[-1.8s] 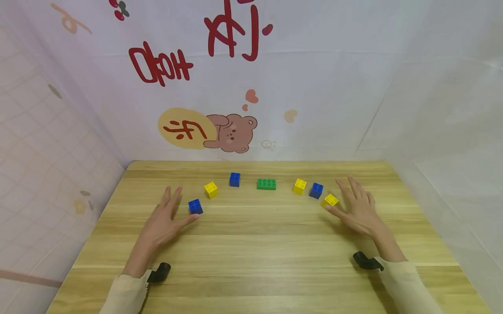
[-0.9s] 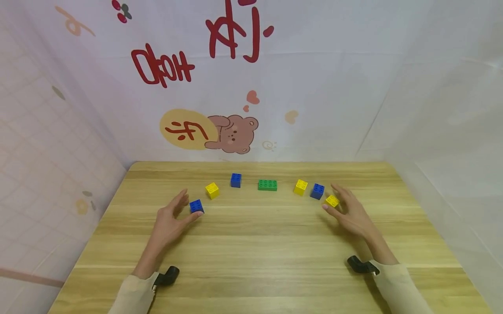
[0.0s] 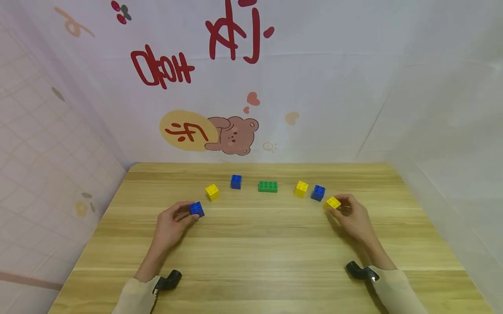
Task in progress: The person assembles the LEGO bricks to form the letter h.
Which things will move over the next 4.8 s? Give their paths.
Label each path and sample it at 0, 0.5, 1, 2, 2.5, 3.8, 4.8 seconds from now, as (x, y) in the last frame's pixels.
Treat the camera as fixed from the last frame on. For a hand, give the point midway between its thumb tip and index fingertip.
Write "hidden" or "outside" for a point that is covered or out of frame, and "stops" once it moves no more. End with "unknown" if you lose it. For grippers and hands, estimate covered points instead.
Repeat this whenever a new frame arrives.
blue square LEGO brick: (196, 209) (201, 210) (205, 209) (213, 209) (215, 209) (222, 209) (226, 210)
yellow square LEGO brick: (332, 204) (332, 205) (328, 205) (323, 206) (321, 207) (314, 207) (307, 208)
left hand: (193, 211) (198, 212) (202, 212) (210, 211) (213, 211) (219, 211) (225, 211)
right hand: (334, 205) (333, 207) (330, 207) (325, 207) (322, 208) (315, 209) (308, 210)

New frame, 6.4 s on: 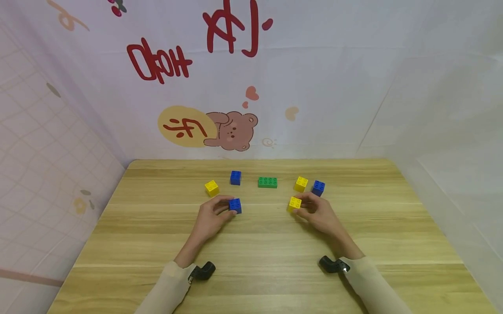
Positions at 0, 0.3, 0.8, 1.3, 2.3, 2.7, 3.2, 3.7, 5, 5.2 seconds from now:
blue square LEGO brick: (235, 206) (238, 206) (241, 206) (245, 205) (257, 205) (262, 201) (263, 198) (267, 193) (277, 193) (277, 193)
yellow square LEGO brick: (295, 204) (292, 205) (289, 205) (286, 204) (280, 203) (278, 202) (277, 202) (276, 200) (274, 204) (274, 206)
left hand: (234, 208) (236, 207) (240, 206) (243, 207) (256, 205) (261, 201) (263, 198) (267, 194) (277, 193) (277, 193)
right hand: (295, 207) (293, 207) (289, 207) (286, 207) (280, 204) (278, 203) stops

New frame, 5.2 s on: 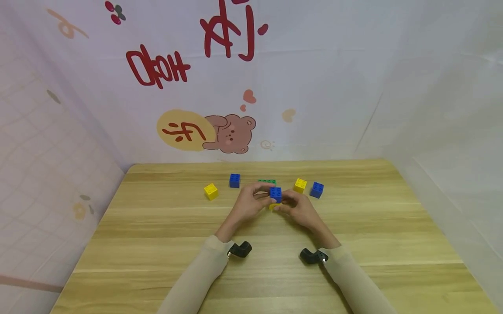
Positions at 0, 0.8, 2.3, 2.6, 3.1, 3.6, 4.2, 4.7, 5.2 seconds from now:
left hand: (275, 194) (276, 197) (270, 200) (264, 199) (252, 195) (232, 188) (211, 186) (207, 191) (210, 192)
right hand: (275, 204) (275, 204) (279, 200) (284, 197) (294, 191) (307, 186) (317, 186) stops

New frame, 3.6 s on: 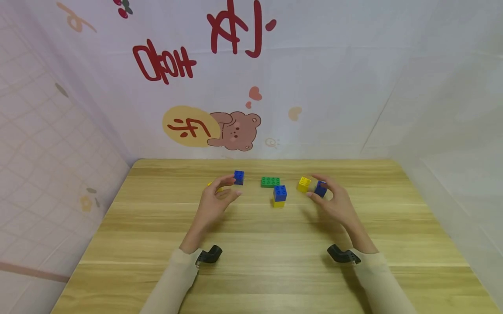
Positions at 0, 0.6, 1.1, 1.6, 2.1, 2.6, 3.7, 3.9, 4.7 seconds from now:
yellow square LEGO brick: (210, 184) (210, 184) (214, 187) (216, 188) (219, 189) (221, 191) (229, 195) (230, 196) (238, 199)
blue square LEGO brick: (321, 188) (321, 188) (320, 189) (320, 189) (318, 190) (317, 192) (311, 198) (309, 199) (303, 202)
left hand: (236, 185) (215, 183) (211, 188) (214, 189) (216, 191) (218, 193) (226, 197) (228, 198) (235, 201)
right hand: (311, 185) (321, 185) (322, 188) (322, 188) (320, 190) (318, 192) (311, 198) (309, 199) (302, 203)

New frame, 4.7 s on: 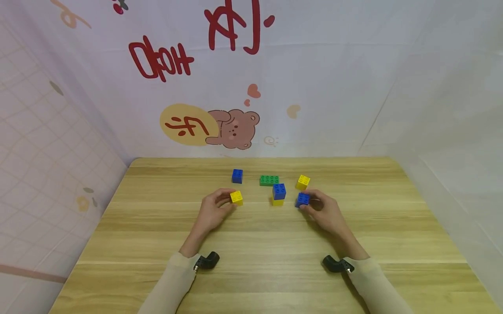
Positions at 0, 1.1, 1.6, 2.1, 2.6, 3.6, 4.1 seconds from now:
yellow square LEGO brick: (237, 198) (245, 202) (248, 204) (252, 206) (255, 207) (260, 209) (262, 212)
blue square LEGO brick: (303, 201) (295, 205) (291, 208) (287, 210) (282, 213) (274, 209) (270, 207)
left hand: (234, 200) (242, 204) (247, 206) (250, 208) (254, 209) (259, 212) (262, 214)
right hand: (302, 201) (294, 207) (291, 210) (287, 212) (281, 215) (273, 212) (268, 208)

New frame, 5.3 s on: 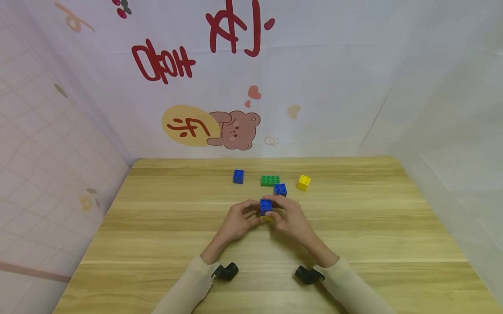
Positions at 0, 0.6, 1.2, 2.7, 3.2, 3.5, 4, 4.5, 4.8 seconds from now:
yellow square LEGO brick: (266, 218) (267, 218) hidden (265, 206) stops
blue square LEGO brick: (266, 207) (266, 208) (266, 208) (264, 196) stops
left hand: (264, 215) (266, 214) (265, 213) (264, 200) stops
right hand: (264, 207) (265, 209) (265, 209) (284, 175) (284, 168) (280, 167) (274, 173) (273, 180) (273, 181)

